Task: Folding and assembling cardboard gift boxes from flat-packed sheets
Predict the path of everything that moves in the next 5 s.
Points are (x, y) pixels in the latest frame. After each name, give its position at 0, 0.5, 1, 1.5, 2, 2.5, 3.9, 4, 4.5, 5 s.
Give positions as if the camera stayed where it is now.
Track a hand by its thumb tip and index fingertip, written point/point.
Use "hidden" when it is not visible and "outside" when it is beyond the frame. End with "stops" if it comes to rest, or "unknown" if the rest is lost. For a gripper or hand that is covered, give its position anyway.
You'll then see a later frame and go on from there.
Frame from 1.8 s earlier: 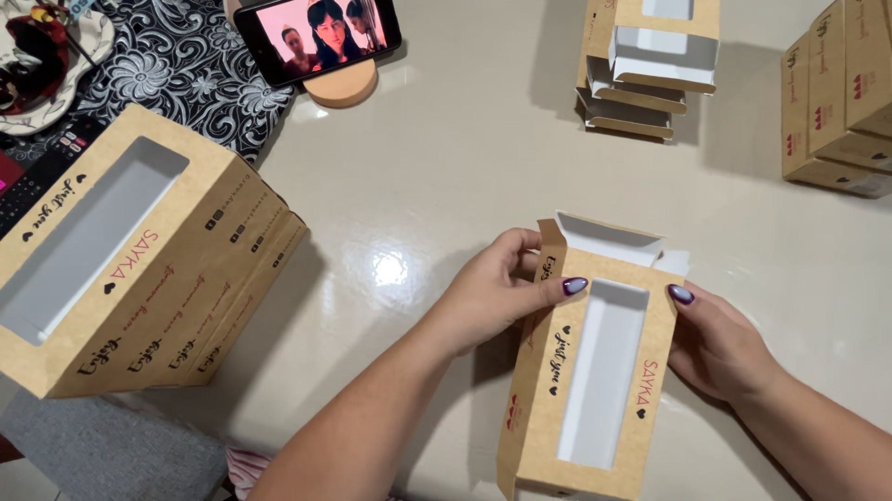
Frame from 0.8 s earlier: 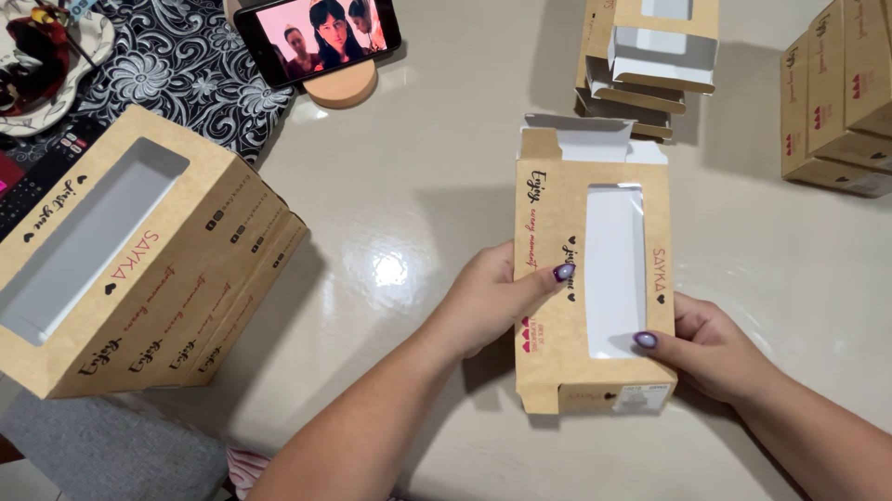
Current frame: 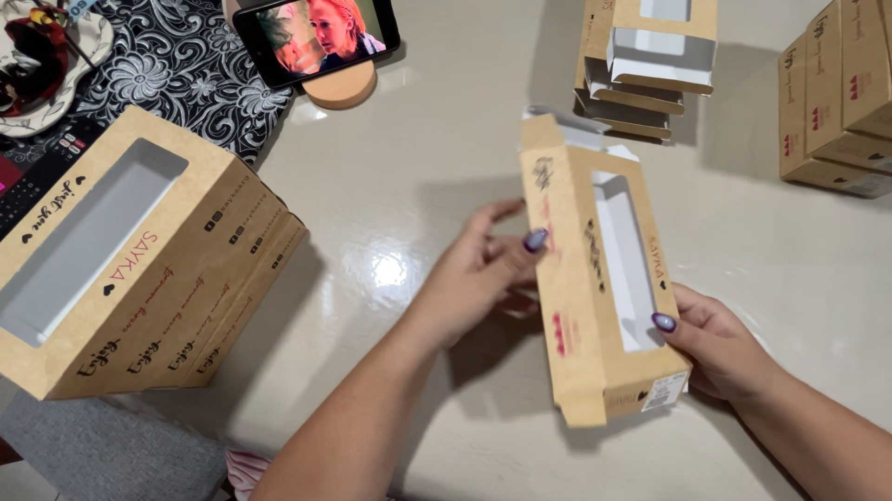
kraft gift box with window: (606, 271) (590, 265) (646, 292) (600, 147) outside outside stops
left hand: (533, 245)/(522, 204) (521, 234)/(481, 173) (623, 301)/(605, 273) (489, 219)/(483, 252) (515, 235)/(526, 210) (525, 239)/(533, 219) (517, 295)/(484, 242) (517, 295)/(482, 245) (519, 296)/(483, 240) (501, 260)/(472, 217)
right hand: (658, 325)/(625, 298) (651, 323)/(622, 284) (779, 322)/(763, 274) (667, 223)/(672, 151) outside outside (500, 11)/outside (498, 10)/outside outside outside

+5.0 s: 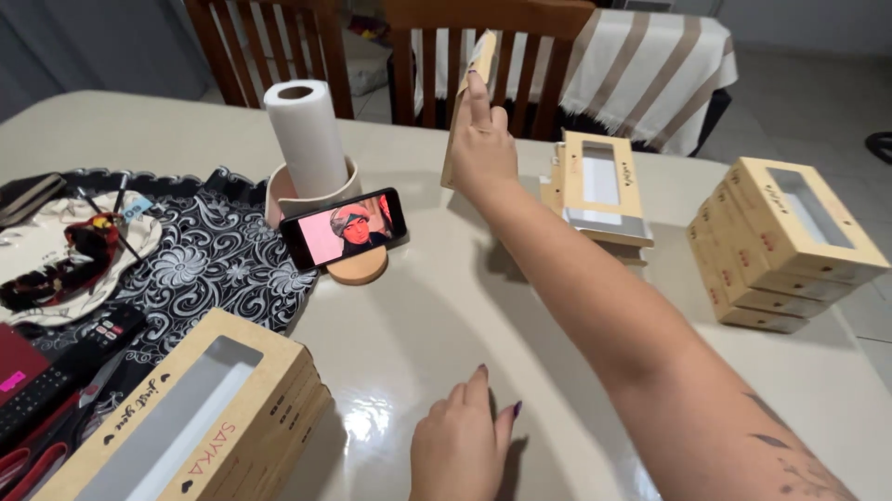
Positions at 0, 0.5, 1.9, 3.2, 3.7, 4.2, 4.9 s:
kraft gift box with window: (467, 104) (559, 324) (622, 401) (628, 406) (609, 399) (613, 400) (617, 488)
left hand: (511, 409)/(479, 371) (463, 354)/(475, 351) (515, 420)/(517, 381) (499, 395)/(502, 384) (510, 400)/(512, 372) (513, 395)/(493, 352) outside/(569, 455)
right hand: (477, 142)/(470, 91) (636, 390)/(674, 325) (685, 443)/(670, 386) (690, 406)/(663, 360) (677, 415)/(650, 364) (680, 414)/(651, 363) (682, 436)/(654, 400)

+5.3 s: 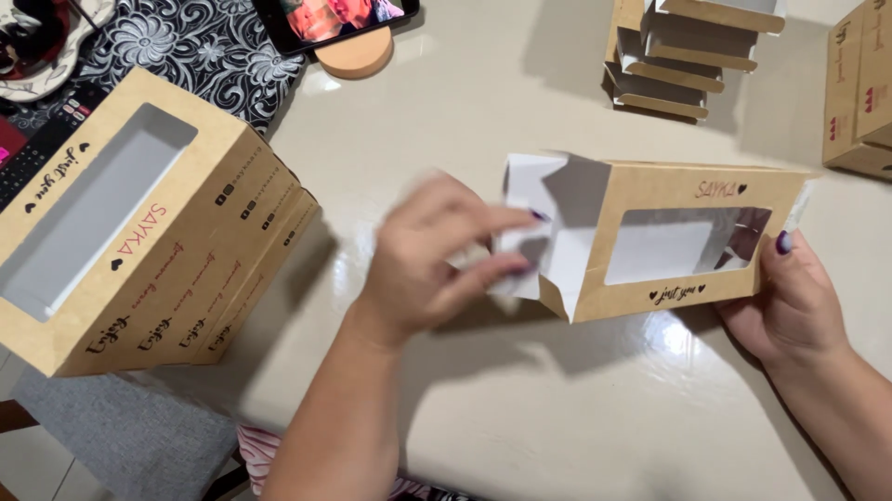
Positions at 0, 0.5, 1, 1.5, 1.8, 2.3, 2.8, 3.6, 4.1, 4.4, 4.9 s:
kraft gift box with window: (676, 237) (693, 214) (683, 203) (574, 267) (586, 272) (576, 286) (556, 285) (564, 305) (567, 294) (573, 296) (577, 298)
left hand: (523, 265)/(526, 219) (563, 292)/(545, 282) (552, 326)/(516, 235) (656, 353)/(712, 377) (677, 396)/(691, 424) (694, 446)/(686, 375) (667, 408)/(670, 432) (718, 463)/(720, 461) (711, 437)/(750, 450) (710, 438)/(741, 452) (705, 421)/(721, 419)
right hand: (768, 239)/(738, 194) (775, 224)/(753, 185) (785, 255)/(804, 205) (702, 374)/(694, 342) (706, 368)/(741, 336) (707, 373)/(748, 344) (685, 372)/(698, 332) (673, 344)/(681, 366) (672, 326)/(689, 350) (682, 325)/(676, 348) (696, 328)/(681, 337)

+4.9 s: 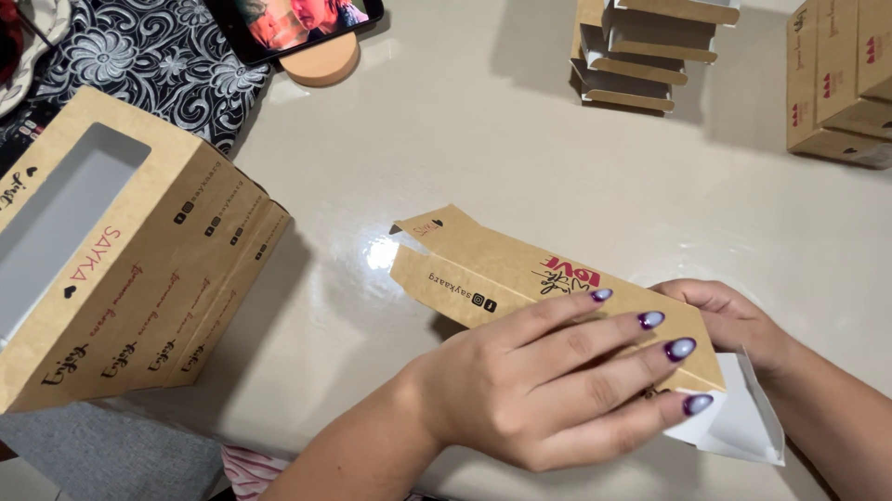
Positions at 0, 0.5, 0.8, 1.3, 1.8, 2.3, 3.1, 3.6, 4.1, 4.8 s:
kraft gift box with window: (551, 292) (547, 266) (546, 243) (518, 225) (535, 221) (551, 234) (721, 350) (578, 269) (596, 293) (587, 290)
left hand: (667, 408)/(681, 405) (593, 326)/(661, 347) (574, 300)/(614, 290) (567, 269)/(599, 256) (605, 304)/(627, 293) (616, 323)/(650, 302) (576, 345)/(613, 268) (549, 239)/(556, 229) (560, 254)/(577, 255) (548, 233)/(560, 259)
right hand: (670, 315)/(657, 325) (670, 297)/(674, 304) (705, 259)/(671, 261) (690, 325)/(702, 289) (660, 356)/(666, 351) (670, 356)/(677, 343) (655, 312)/(652, 243) (643, 320)/(622, 279) (629, 305)/(620, 257) (630, 318)/(615, 272)

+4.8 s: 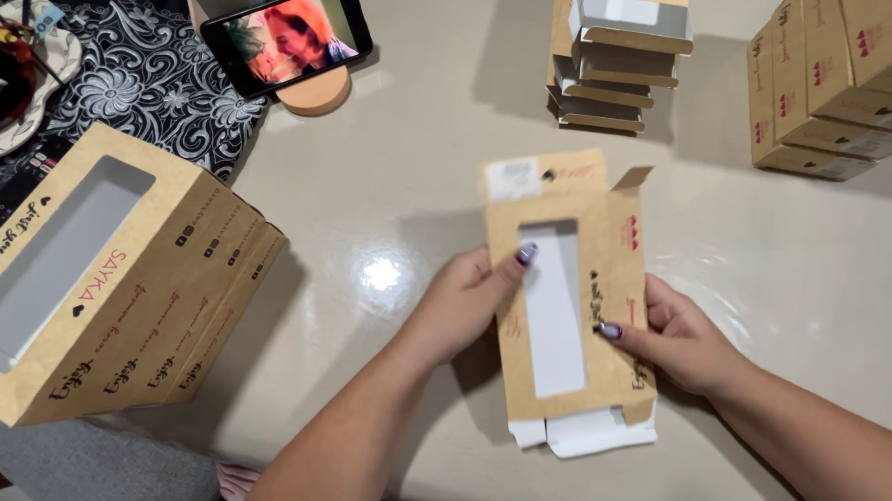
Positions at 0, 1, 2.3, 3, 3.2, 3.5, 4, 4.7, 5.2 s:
kraft gift box with window: (569, 306) (737, 130) (578, 18) (530, 45) (504, 166) (519, 226) (504, 261) (525, 214) (561, 227)
stack of flattened kraft boxes: (609, 84) (609, 84) (583, 58) (536, 80) (516, 195) (526, 250) (511, 279) (528, 236) (561, 246)
left hand: (525, 253)/(540, 277) (491, 228)/(525, 233) (516, 252)/(532, 260) (414, 198)/(411, 179) (444, 190)/(394, 168) (484, 213)/(454, 181) (450, 195)/(456, 182) (479, 220)/(481, 206) (520, 255)/(520, 236)
right hand: (612, 332)/(598, 287) (769, 186)/(764, 161) (595, 34)/(675, 27) (555, 65)/(563, 46) (538, 179)/(568, 121) (537, 258)/(563, 185) (516, 252)/(528, 224) (559, 223)/(569, 210) (598, 184)/(590, 190)

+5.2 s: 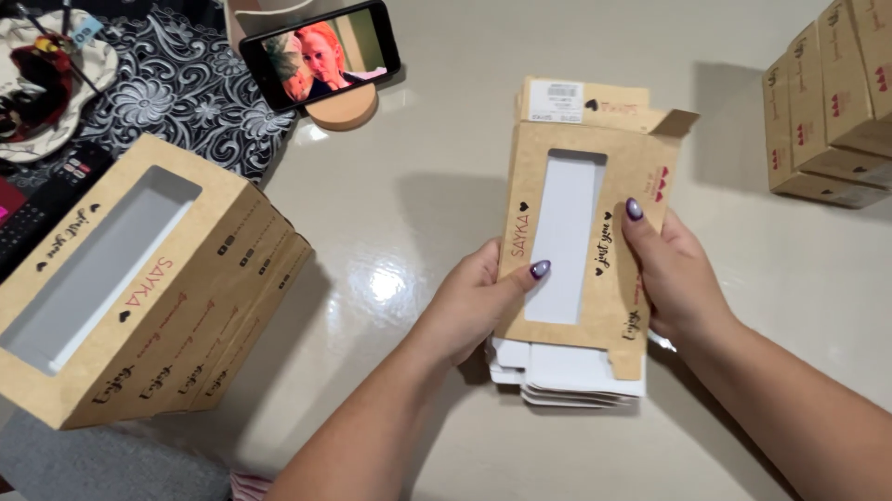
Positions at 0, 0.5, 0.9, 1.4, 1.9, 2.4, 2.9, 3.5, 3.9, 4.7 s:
kraft gift box with window: (583, 239) (514, 252) (548, 166) (652, 23) outside outside stops
stack of flattened kraft boxes: (583, 257) (520, 266) (552, 186) (650, 54) (661, 43) (672, 47) stops
kraft gift box with window: (103, 273) (103, 273) (103, 273) (103, 273) (103, 273) (103, 273) (81, 262) (549, 267) (589, 216) (597, 237)
left hand: (544, 265)/(543, 247) (459, 202)/(469, 202) (428, 185)/(448, 184) (432, 189)/(462, 195) (456, 192)/(488, 206) (471, 230)/(485, 216) (173, 316)/(24, 220) (497, 310)/(567, 225) (488, 229)/(499, 177) (475, 280)/(480, 216)
right hand: (622, 199)/(612, 205) (556, 270)/(557, 239) (583, 222)/(583, 203) (667, 66)/(688, 58) outside/(754, 6) (626, 247)/(647, 186) (592, 321)/(595, 292) (697, 267)/(629, 214) (668, 239)/(649, 192) (652, 268)/(632, 209)

